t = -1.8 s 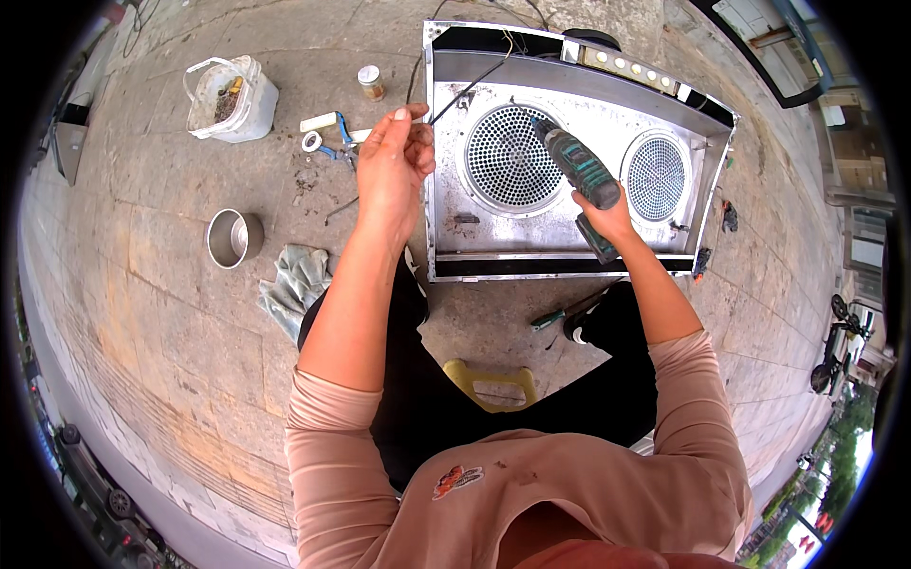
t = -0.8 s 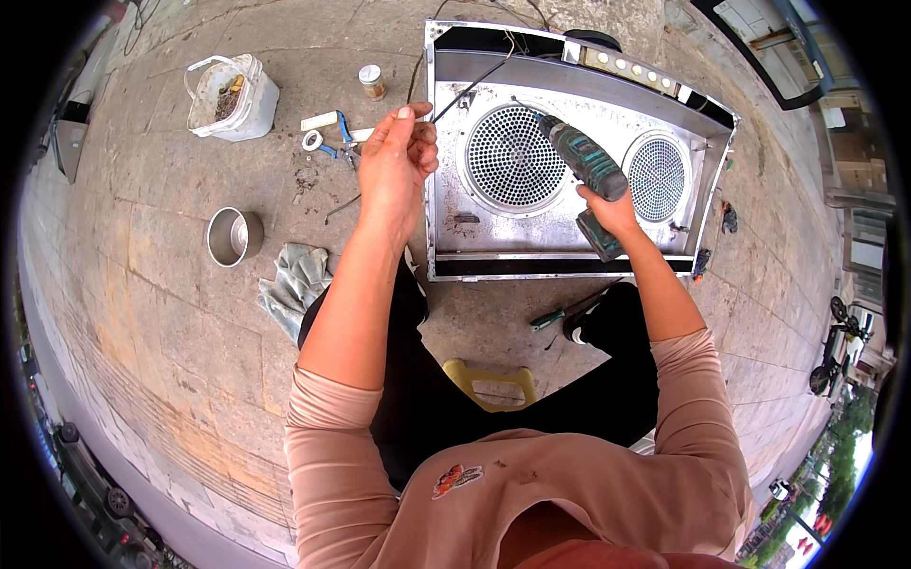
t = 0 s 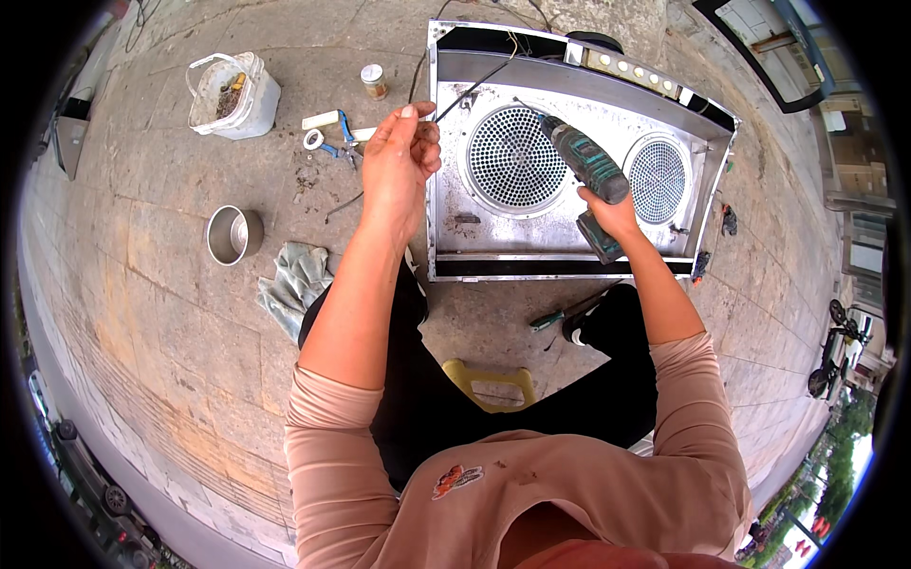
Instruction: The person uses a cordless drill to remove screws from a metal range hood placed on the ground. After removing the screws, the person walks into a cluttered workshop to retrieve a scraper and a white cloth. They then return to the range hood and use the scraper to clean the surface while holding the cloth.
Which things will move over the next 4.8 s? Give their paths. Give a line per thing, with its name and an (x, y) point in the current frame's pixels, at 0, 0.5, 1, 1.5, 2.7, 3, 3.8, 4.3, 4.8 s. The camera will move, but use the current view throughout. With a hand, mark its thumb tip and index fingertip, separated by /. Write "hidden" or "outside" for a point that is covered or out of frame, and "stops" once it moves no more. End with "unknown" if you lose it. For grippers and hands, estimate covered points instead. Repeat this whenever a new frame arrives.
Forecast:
teal and black cordless drill: (592, 169) (591, 170) (592, 169) (593, 172) (597, 141) (599, 119) (591, 105) (635, 205) (634, 202)
right hand: (580, 191)/(591, 182) (578, 192)/(589, 184) (578, 190)/(588, 180) (580, 194)/(589, 184) (586, 162)/(591, 154) (587, 144)/(592, 139) (586, 130)/(592, 127) (624, 225)/(621, 214) (641, 232)/(623, 223)

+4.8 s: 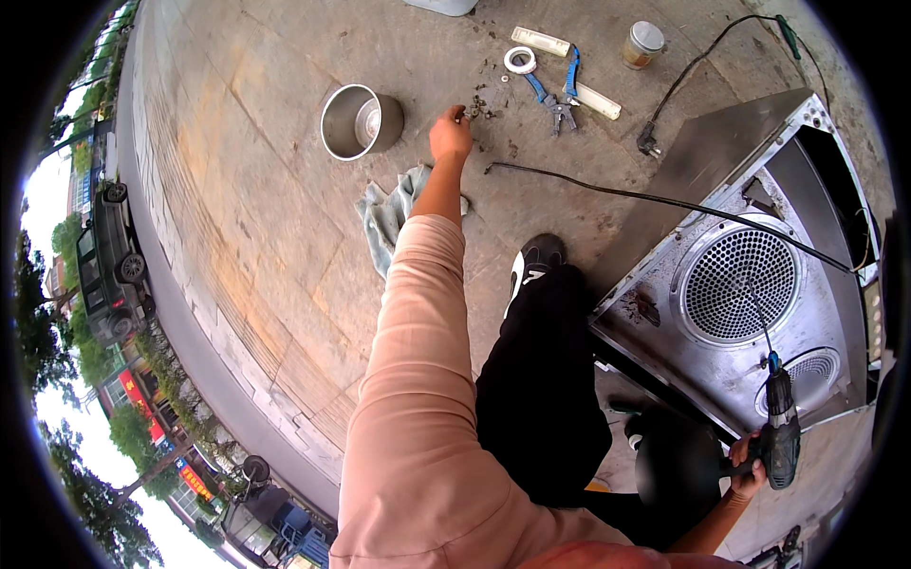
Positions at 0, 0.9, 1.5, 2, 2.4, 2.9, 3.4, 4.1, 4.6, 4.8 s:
teal and black cordless drill: (779, 431) (778, 417) (776, 432) (716, 536) (713, 549) (698, 520) (698, 512) stops
small metal screws: hidden hidden (511, 110) (602, 283) (727, 409) (693, 362) (689, 365) (688, 361) (687, 364) (684, 369)
left hand: (465, 117)/(461, 107) (494, 69)/(493, 60) (503, 106)/(506, 102) (587, 284)/(606, 273) (728, 413)/(728, 402) (690, 363)/(693, 360) (688, 365)/(697, 355) (685, 358)/(693, 354) (686, 365)/(693, 357) (684, 371)/(690, 363)
right hand: (757, 465)/(756, 433) (762, 456)/(755, 425) (758, 474)/(751, 441) (689, 558)/(701, 521) (687, 564)/(700, 532) (675, 530)/(681, 513) (673, 524)/(681, 506) stops

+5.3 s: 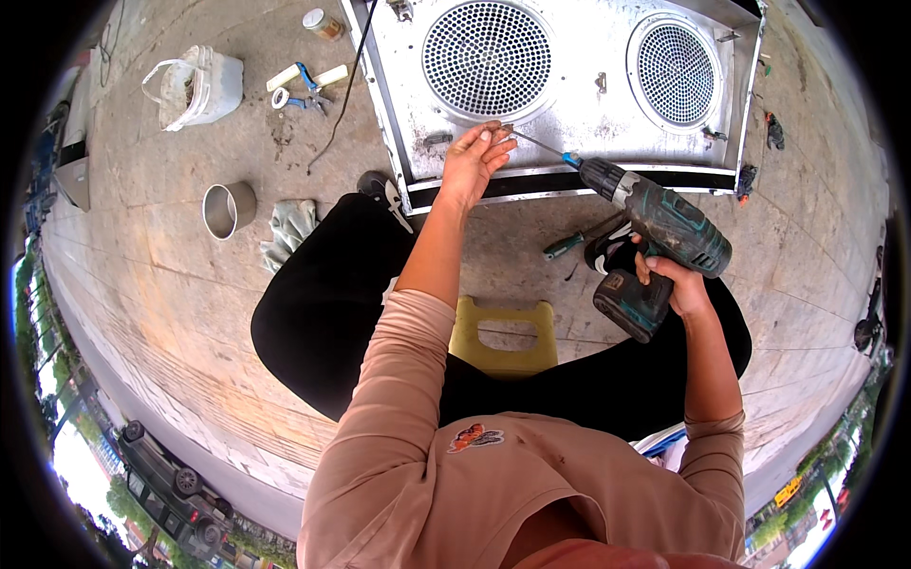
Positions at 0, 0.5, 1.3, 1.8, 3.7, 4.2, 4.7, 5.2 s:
teal and black cordless drill: (665, 229) (632, 216) (604, 197) (605, 183) (665, 176) (675, 131) (657, 104) (644, 87)
small metal screws: (504, 129) hidden hidden hidden (491, 74) (545, 20) stops
left hand: (488, 131)/(496, 124) (480, 141)/(489, 139) (489, 148)/(492, 140) (487, 150)/(493, 144) (481, 77)/(492, 78) (537, 20)/(550, 22) (556, 21)/(562, 16) (550, 19)/(557, 16)
right hand: (649, 262)/(637, 243) (618, 244)/(620, 234) (593, 227)/(606, 209) (596, 215)/(606, 197) (647, 215)/(638, 185) (658, 165)/(666, 145) (646, 130)/(654, 121) (634, 114)/(643, 106)

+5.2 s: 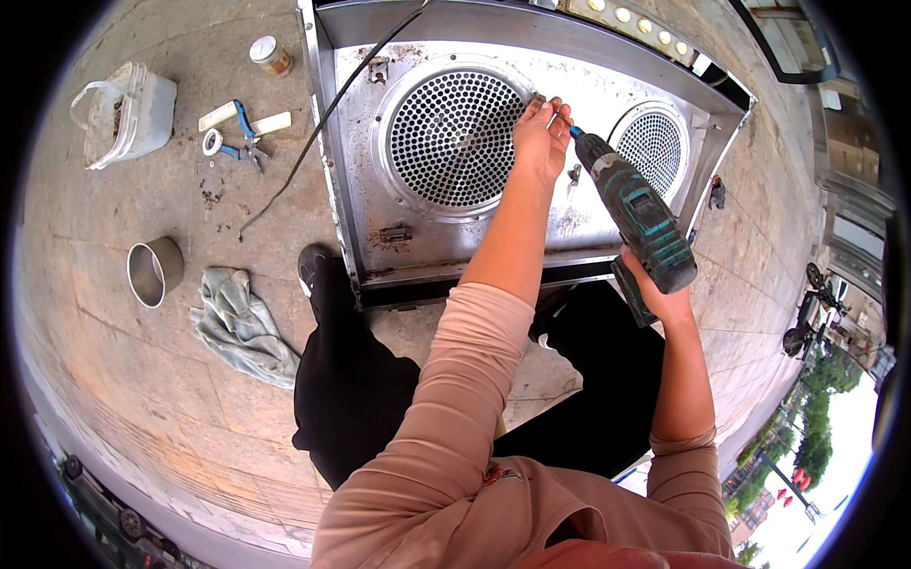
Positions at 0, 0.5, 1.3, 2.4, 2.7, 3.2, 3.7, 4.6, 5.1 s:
teal and black cordless drill: (641, 222) (640, 204) (701, 226) (629, 303) (630, 303) (622, 293) (623, 294) (636, 295) (618, 289)
left hand: (543, 103)/(553, 101) (531, 142)/(541, 141) (235, 254)/(235, 254) (207, 198)/(204, 190) (209, 191)/(208, 186) (195, 195)/(196, 189) (194, 192)/(193, 191) (193, 162)/(197, 159) (197, 214)/(198, 214)
right hand: (625, 251)/(635, 241) (625, 242)/(633, 226) (679, 259)/(670, 230) (601, 349)/(595, 308) (602, 346)/(594, 306) (595, 341)/(589, 301) (594, 343)/(589, 302) (606, 340)/(602, 299) (589, 335)/(585, 296)

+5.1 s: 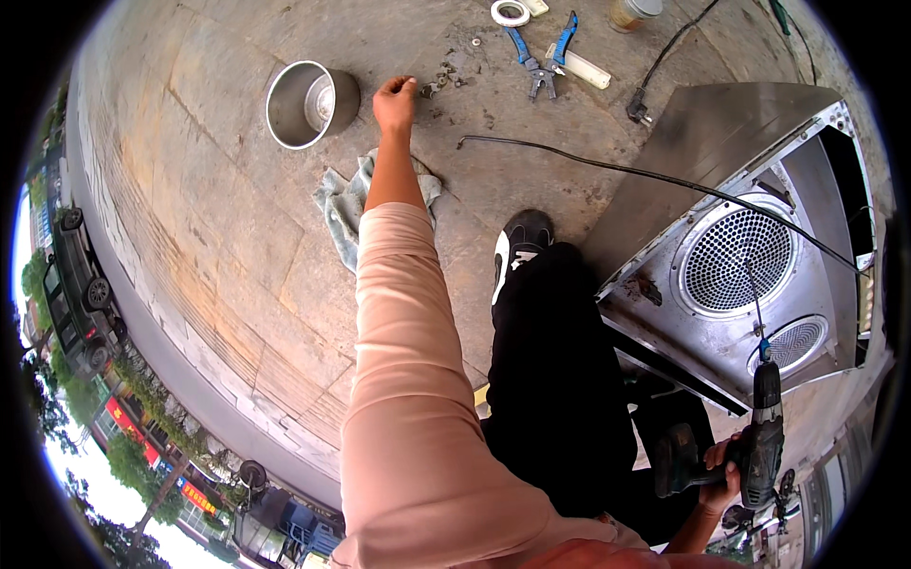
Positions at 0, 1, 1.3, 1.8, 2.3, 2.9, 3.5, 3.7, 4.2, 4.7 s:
teal and black cordless drill: (759, 451) (760, 446) (757, 453) (759, 460) (749, 486) (729, 493) (743, 521) (764, 513) (762, 452) (764, 442)
small metal screws: hidden hidden hidden (428, 152) (736, 269) (811, 451) (859, 414) hidden hidden hidden
left hand: (414, 78)/(412, 77) (440, 72)/(439, 74) (457, 67)/(447, 67) (422, 145)/(426, 149) (741, 267)/(736, 273) (811, 458)/(805, 448) (861, 421)/(851, 407) (817, 370)/(817, 347) (768, 305)/(793, 294) (762, 302)/(791, 287)
right hand: (731, 467)/(735, 436) (728, 468)/(733, 435) (729, 470)/(734, 438) (732, 479)/(739, 444) (721, 509)/(731, 473) (705, 510)/(716, 486) (730, 529)/(746, 507) (754, 515)/(766, 496) (756, 447)/(762, 439) (758, 435)/(763, 426)

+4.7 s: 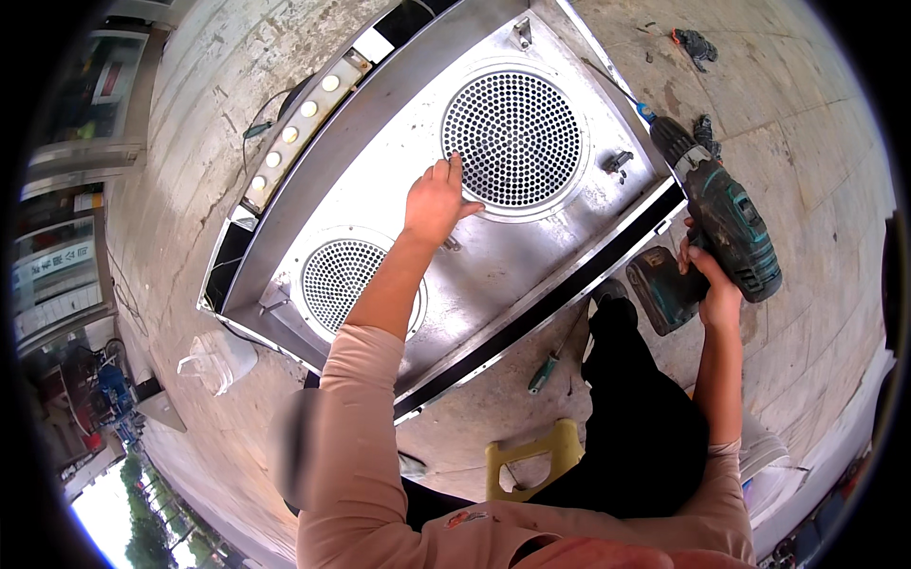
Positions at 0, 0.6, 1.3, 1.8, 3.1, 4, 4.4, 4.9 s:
teal and black cordless drill: (726, 228) (670, 147) (606, 46) (561, 23) (567, 29) (556, 9) (558, 12) (644, 120)
left hand: (478, 207)/(455, 155) (476, 208)/(456, 157) (482, 209)/(460, 157) (483, 208)/(461, 158) (488, 206)/(461, 159) (446, 163)/(436, 167) (444, 166)/(438, 168) (453, 197)/(444, 200)
right hand: (693, 251)/(690, 223) (651, 189)/(642, 174) (607, 92)/(604, 90) (567, 69)/(581, 75) (574, 72)/(584, 72) (565, 49)/(582, 56) (566, 47)/(584, 54) (627, 167)/(635, 162)

